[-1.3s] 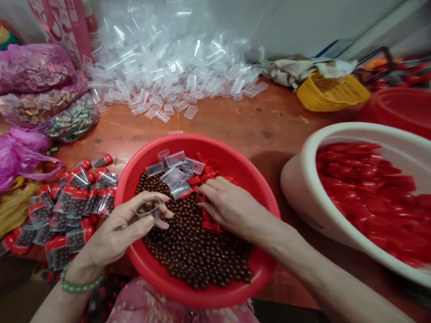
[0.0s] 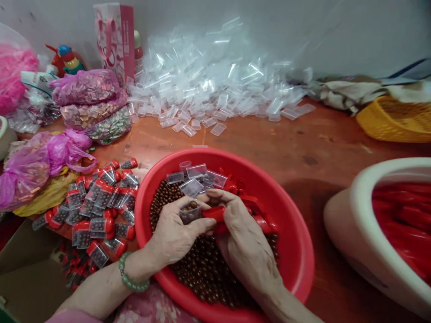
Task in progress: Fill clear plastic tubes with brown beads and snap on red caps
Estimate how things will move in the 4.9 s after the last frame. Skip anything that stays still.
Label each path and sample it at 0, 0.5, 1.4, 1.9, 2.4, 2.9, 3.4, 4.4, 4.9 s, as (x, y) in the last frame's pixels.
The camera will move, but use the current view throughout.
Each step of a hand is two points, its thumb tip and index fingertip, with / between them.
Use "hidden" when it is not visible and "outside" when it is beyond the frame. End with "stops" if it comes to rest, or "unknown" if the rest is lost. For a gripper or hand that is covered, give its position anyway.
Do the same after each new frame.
clear plastic tube: (191, 214) (191, 215) (192, 219) (191, 222) (194, 224) (193, 220) (186, 218) (193, 235) (103, 279)
red cap: (214, 214) (219, 213) (216, 206) (211, 207) (198, 211) (195, 208) (188, 206) (194, 219) (105, 282)
left hand: (223, 218)/(208, 209) (232, 222)/(214, 215) (219, 231)/(223, 235) (219, 232)/(218, 243) (222, 239)/(213, 247) (216, 239)/(202, 242) (208, 233)/(203, 237) (193, 206)/(205, 221) (101, 264)/(115, 296)
right hand: (225, 204)/(208, 194) (221, 212)/(217, 194) (220, 211)/(218, 202) (223, 216)/(214, 208) (203, 214)/(198, 206) (199, 211)/(198, 208) (180, 253)/(187, 202) (185, 234)/(183, 204) (191, 257)/(178, 229)

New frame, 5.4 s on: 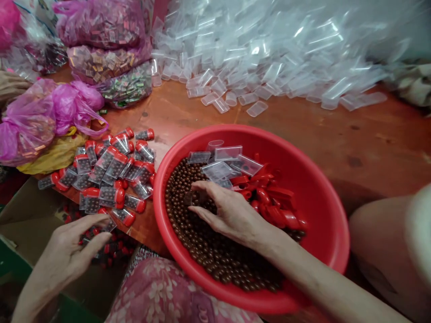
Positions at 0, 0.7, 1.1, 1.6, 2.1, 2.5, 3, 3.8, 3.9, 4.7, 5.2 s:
clear plastic tube: (193, 198) (203, 200) (216, 205) (212, 200) (211, 199) (209, 194) (220, 204) (223, 223) (217, 213) (214, 213) (213, 189)
red cap: hidden hidden hidden hidden hidden hidden (263, 210) (256, 226) (253, 229) (266, 191) (253, 176)
left hand: (111, 235)/(115, 218) (203, 218)/(201, 179) (224, 216)/(235, 203) (223, 212)/(227, 207) (221, 210)/(227, 206) (221, 208)/(227, 204) (235, 218)/(235, 214) (225, 222)/(228, 228) (235, 224)/(232, 220) (244, 230)/(232, 227) (232, 206)/(229, 198)
right hand: (192, 206)/(186, 189) (203, 206)/(205, 190) (224, 210)/(223, 203) (232, 224)/(245, 221) (240, 230)/(238, 240) (242, 224)/(236, 217) (258, 216)/(255, 199) (251, 229)/(243, 233) (248, 235)/(237, 230) (259, 193)/(265, 183) (252, 178)/(251, 162)

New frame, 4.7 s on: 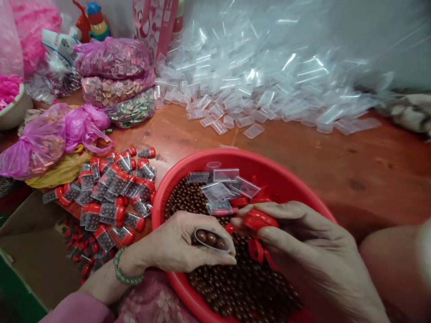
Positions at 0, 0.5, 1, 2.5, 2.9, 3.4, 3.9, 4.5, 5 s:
clear plastic tube: (210, 240) (209, 214) (202, 208) (207, 217) (210, 216) (207, 213) (206, 212) (197, 209) (195, 211)
red cap: (259, 221) (247, 205) (221, 190) (217, 201) (220, 204) (220, 196) (215, 199) (203, 189) (201, 193)
left hand: (239, 259)/(229, 255) (229, 233)/(226, 224) (198, 238)/(225, 223) (211, 233)/(221, 236) (214, 233)/(219, 236) (221, 226)/(225, 227) (219, 224)/(218, 226) (186, 173)/(215, 218) (185, 178)/(225, 211)
right hand: (253, 223)/(259, 212) (246, 207)/(245, 191) (222, 192)/(221, 180) (220, 205)/(213, 192) (222, 209)/(216, 196) (222, 201)/(218, 190) (217, 204)/(214, 195) (185, 229)/(198, 183) (191, 215)/(194, 189)

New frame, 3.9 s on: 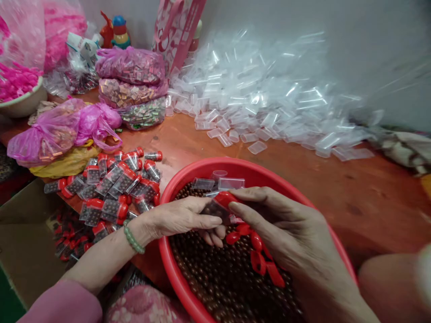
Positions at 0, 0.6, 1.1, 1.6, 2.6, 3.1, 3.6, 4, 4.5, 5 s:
clear plastic tube: (218, 212) (208, 209) (204, 211) (249, 191) (207, 211) (176, 236) hidden hidden hidden hidden
red cap: (227, 200) (215, 190) (212, 194) (270, 177) (212, 195) (178, 219) hidden hidden hidden hidden
clear plastic tube: (226, 197) (226, 197) (226, 197) (226, 197) (226, 197) (226, 197) (226, 197) (215, 193) (212, 202) (208, 214)
left hand: (234, 222)/(228, 228) (198, 174)/(226, 219) (195, 180)/(236, 214) (191, 168)/(226, 196) (209, 178)/(238, 195) (176, 197)/(188, 227) (79, 246)/(79, 238) (180, 219)/(191, 215) (176, 202)/(186, 194) (179, 202)/(188, 196)
right hand: (229, 205)/(226, 197) (194, 228)/(211, 183) (200, 215)/(206, 189) (214, 203)/(243, 166) (202, 215)/(208, 184) (203, 241)/(195, 203) (223, 208)/(216, 198) (214, 199)/(208, 196) (191, 209)/(183, 203) (186, 243)/(180, 242)

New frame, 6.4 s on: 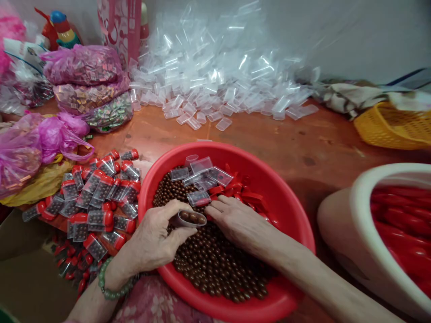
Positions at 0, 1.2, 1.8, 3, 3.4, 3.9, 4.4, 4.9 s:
clear plastic tube: (189, 220) (177, 208) (189, 211) (193, 218) (192, 216) (188, 215) (183, 216) (182, 220)
red cap: hidden (200, 214) (203, 232) (206, 207) (214, 207) (194, 203) (186, 198) (186, 201)
left hand: (194, 225)/(198, 220) (187, 214)/(188, 202) (203, 219)/(201, 211) (214, 226)/(202, 227) (213, 224)/(204, 220) (210, 225)/(207, 216) (162, 183)/(201, 219) (178, 195)/(205, 220)
right hand: (214, 215)/(209, 221) (206, 216)/(193, 202) (224, 237)/(198, 229) (215, 214)/(207, 208) (219, 215)/(213, 206) (195, 206)/(193, 202) (174, 234)/(181, 193) (177, 227)/(177, 196)

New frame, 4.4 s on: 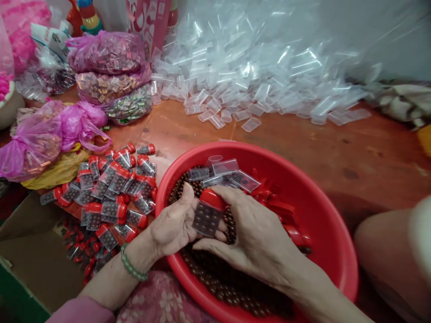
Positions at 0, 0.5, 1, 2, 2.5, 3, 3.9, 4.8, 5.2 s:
clear plastic tube: (207, 218) (206, 222) (209, 221) (203, 238) (117, 276) hidden hidden hidden hidden
red cap: (212, 199) (211, 203) (213, 209) (206, 222) (121, 266) hidden hidden hidden hidden
clear plastic tube: (218, 200) (218, 200) (218, 200) (218, 200) (214, 201) (212, 209) (207, 227) (201, 224) (201, 223)
left hand: (187, 181)/(228, 224) (207, 196)/(232, 226) (235, 223)/(223, 234) (201, 206)/(210, 224) (116, 251)/(132, 259) (117, 247)/(119, 236) (226, 244)/(217, 201) (222, 238)/(216, 200) (222, 237)/(219, 225)
right hand: (194, 236)/(206, 193) (197, 228)/(203, 196) (216, 211)/(208, 210) (199, 239)/(200, 213) (220, 215)/(207, 206) (204, 206)/(197, 210) (224, 239)/(201, 228) (221, 232)/(222, 243) (251, 208)/(253, 214)

